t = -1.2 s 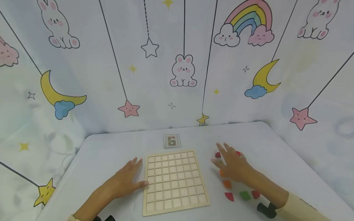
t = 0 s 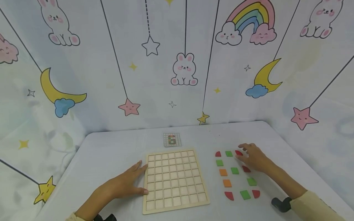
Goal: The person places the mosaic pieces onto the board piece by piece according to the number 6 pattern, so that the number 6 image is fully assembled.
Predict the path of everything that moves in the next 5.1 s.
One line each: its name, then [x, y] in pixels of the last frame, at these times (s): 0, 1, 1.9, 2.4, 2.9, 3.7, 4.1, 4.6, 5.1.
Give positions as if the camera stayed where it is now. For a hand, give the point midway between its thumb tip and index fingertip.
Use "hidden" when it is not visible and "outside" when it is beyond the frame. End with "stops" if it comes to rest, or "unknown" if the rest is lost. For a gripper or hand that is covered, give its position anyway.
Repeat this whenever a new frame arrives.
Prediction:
red quarter-circle mosaic piece: [239, 153] [239, 153] [236, 151] [221, 150] [205, 154] [184, 157] [180, 160] stops
right hand: [240, 154] [241, 155] [238, 154] [223, 153] [206, 156] [185, 159] [181, 161] stops

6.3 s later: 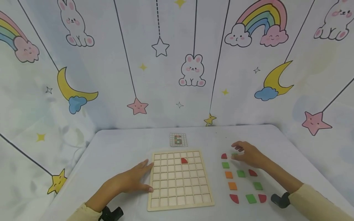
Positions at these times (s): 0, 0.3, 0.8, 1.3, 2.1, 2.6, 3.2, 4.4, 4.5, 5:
green square mosaic piece: [235, 156] [235, 156] [235, 156] [235, 156] [212, 151] [194, 154] [182, 158] [178, 161] stops
right hand: [233, 153] [238, 158] [238, 158] [238, 157] [214, 152] [195, 155] [184, 158] [179, 163] [179, 163] [196, 154]

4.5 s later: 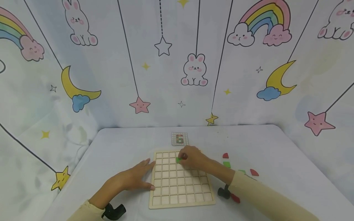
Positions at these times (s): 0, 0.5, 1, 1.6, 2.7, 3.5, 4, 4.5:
red quarter-circle mosaic piece: [226, 156] [226, 156] [226, 156] [226, 156] [220, 155] [191, 153] [177, 155] [173, 159]
right hand: [180, 162] [198, 153] [220, 153] [227, 156] [221, 155] [192, 154] [178, 156] [174, 159]

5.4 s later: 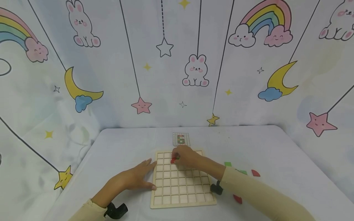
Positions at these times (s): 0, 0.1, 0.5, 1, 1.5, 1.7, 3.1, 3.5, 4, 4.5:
green square mosaic piece: [228, 164] [228, 164] [228, 164] [228, 164] [228, 164] [228, 164] [228, 165] [228, 163] [215, 160] [197, 158]
right hand: [174, 162] [174, 162] [174, 163] [190, 156] [222, 155] [230, 160] [230, 166] [229, 165] [216, 161] [199, 158]

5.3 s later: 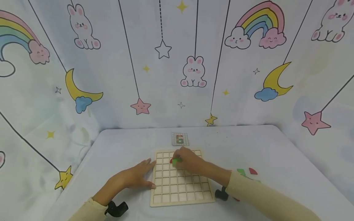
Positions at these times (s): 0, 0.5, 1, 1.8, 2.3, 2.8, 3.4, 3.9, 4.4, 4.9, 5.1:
red quarter-circle mosaic piece: [253, 171] [253, 171] [253, 171] [253, 171] [253, 171] [253, 171] [253, 169] [251, 167] [236, 161] [215, 162] [206, 163]
right hand: [176, 163] [173, 167] [173, 169] [205, 160] [240, 159] [253, 168] [254, 171] [251, 169] [235, 165] [214, 165] [206, 165]

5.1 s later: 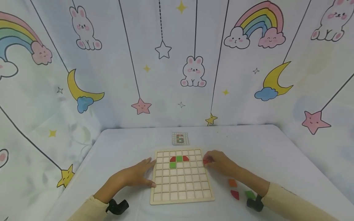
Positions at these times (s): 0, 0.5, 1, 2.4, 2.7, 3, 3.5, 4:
red quarter-circle mosaic piece: [206, 162] [192, 165] [188, 167] [187, 171] stops
right hand: [206, 164] [192, 168] [188, 173] [188, 172] [196, 167] [212, 163] [237, 165] [242, 173]

